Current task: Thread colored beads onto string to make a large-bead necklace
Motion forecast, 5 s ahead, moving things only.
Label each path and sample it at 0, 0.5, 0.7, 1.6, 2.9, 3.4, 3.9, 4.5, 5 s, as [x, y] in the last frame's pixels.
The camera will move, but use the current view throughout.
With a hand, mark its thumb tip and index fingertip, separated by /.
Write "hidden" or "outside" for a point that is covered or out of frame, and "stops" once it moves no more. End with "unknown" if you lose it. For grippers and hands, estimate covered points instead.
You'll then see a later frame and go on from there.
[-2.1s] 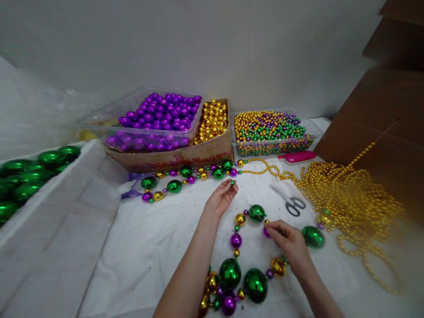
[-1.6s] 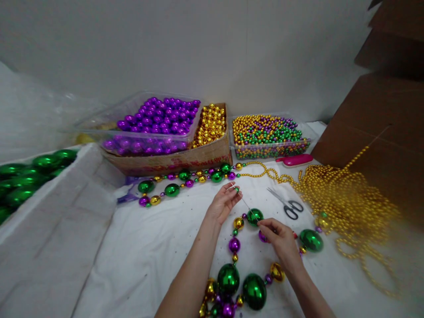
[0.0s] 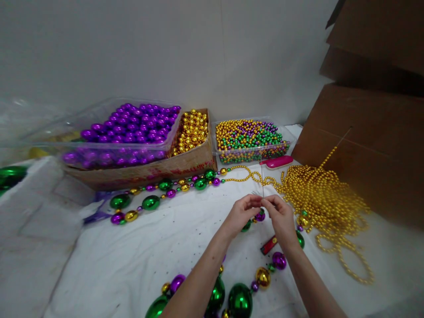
large-bead necklace in green, purple and gold: [244, 281] [234, 289] [212, 294] [182, 299] [208, 256] [211, 253] [193, 309] outside [174, 313]
long thin beading needle: [262, 175] [286, 172] [312, 158] [247, 207] [242, 203] stops
left hand: [262, 211]/[263, 201] [250, 215]/[248, 219] [210, 208]/[208, 210] [98, 201]/[96, 202] [174, 203]/[172, 203] unknown
right hand: [264, 201]/[263, 206] [271, 192]/[270, 197] [282, 185]/[279, 191] [260, 214]/[258, 218] [311, 204]/[307, 207] [349, 127]/[352, 125] unknown

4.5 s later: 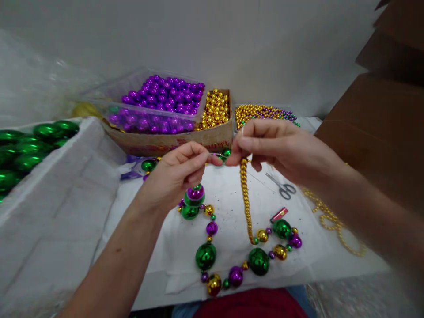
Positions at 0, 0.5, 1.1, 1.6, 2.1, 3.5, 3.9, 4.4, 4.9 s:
large-bead necklace in green, purple and gold: [232, 243] [226, 223] [230, 217] [233, 202] [213, 207] [229, 212] [223, 212] stops
black-handled scissors: [283, 187] [283, 187] [283, 187] [283, 187] [283, 187] [278, 175] [279, 182] [288, 217] [261, 185]
left hand: [211, 157]/[205, 159] [212, 97]/[204, 98] [232, 100]/[226, 109] [227, 53]/[220, 57] [164, 95]/[164, 94] [239, 178]/[234, 184] [236, 180]/[231, 185] [228, 181]/[225, 188] [228, 188]/[225, 195]
right hand: [238, 142]/[240, 152] [227, 71]/[213, 87] [218, 75]/[227, 79] unknown

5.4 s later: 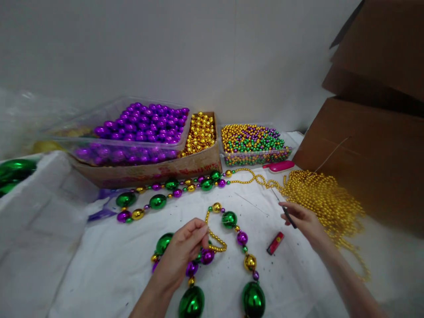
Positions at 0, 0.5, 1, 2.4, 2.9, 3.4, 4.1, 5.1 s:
large-bead necklace in green, purple and gold: [209, 258] [211, 260] [214, 262] [193, 284] [204, 284] [168, 306] [191, 294] [224, 288]
black-handled scissors: [285, 211] [281, 208] [280, 221] stops
red lighter: [276, 243] [276, 243] [276, 245] [296, 247] stops
left hand: [209, 226]/[207, 236] [209, 226]/[207, 235] [204, 229]/[201, 235] [145, 173]/[152, 175] [87, 165]/[91, 163] [64, 138]/[60, 138] [64, 193]/[65, 189] [229, 297]/[231, 308]
right hand: [282, 216]/[279, 208] [282, 214]/[278, 207] [284, 241]/[275, 239] unknown

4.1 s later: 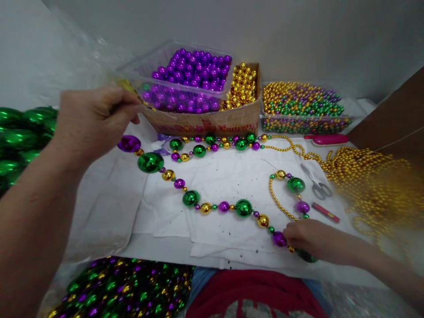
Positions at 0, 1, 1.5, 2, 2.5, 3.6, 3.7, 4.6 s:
large-bead necklace in green, purple and gold: [229, 208] [255, 213] [248, 214] [245, 212] stops
left hand: [140, 107]/[139, 109] [251, 226]/[251, 233] [236, 175]/[234, 181] [256, 177]/[253, 182] [253, 193]/[255, 196] [259, 194]/[267, 203] [263, 196]/[265, 204] [260, 192]/[263, 205]
right hand: [293, 239]/[295, 249] [311, 94]/[312, 106] [275, 115]/[280, 119] [256, 178]/[255, 189] [259, 185]/[259, 190] [269, 190]/[271, 196] [269, 189]/[270, 195] [265, 194]/[267, 200]

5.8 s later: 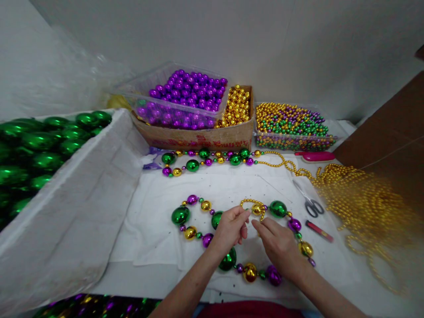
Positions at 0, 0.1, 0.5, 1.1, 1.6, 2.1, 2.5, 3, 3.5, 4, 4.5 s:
left hand: [251, 210]/[248, 222] [248, 208]/[247, 219] [253, 225]/[254, 224] [257, 222]/[251, 213] [254, 216]/[254, 221] [250, 213]/[248, 220] [253, 220]/[247, 224] [248, 224]/[247, 231] [240, 223]/[241, 230] [229, 231]/[228, 244] [250, 245]/[248, 260]
right hand: [262, 232]/[251, 224] [263, 231]/[252, 231] [259, 223]/[261, 229] [258, 223]/[261, 226] [254, 219]/[256, 225] [261, 219]/[258, 226] [260, 216]/[252, 216] [250, 222]/[247, 227] [268, 215]/[269, 219] [291, 224]/[293, 233] [266, 247]/[269, 256]

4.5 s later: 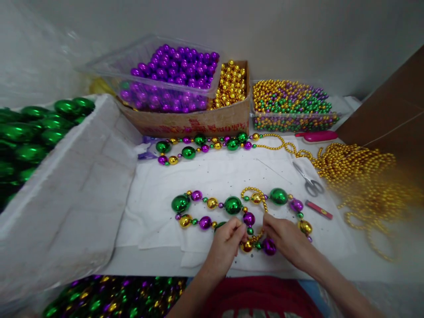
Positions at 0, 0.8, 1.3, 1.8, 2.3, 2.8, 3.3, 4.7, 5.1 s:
large-bead necklace in green, purple and gold: [238, 219] [239, 217] [236, 212] [234, 206] [242, 207] [243, 208] [243, 202] [235, 203] [241, 205]
left hand: [247, 226]/[246, 239] [234, 180]/[231, 189] [216, 164]/[213, 169] unknown
right hand: [264, 226]/[267, 235] [241, 181]/[239, 185] [220, 159]/[220, 162] [214, 137]/[211, 137] [235, 155]/[232, 156] [245, 173]/[242, 175] [257, 192]/[256, 196] [273, 213]/[273, 222] [289, 229]/[290, 238]

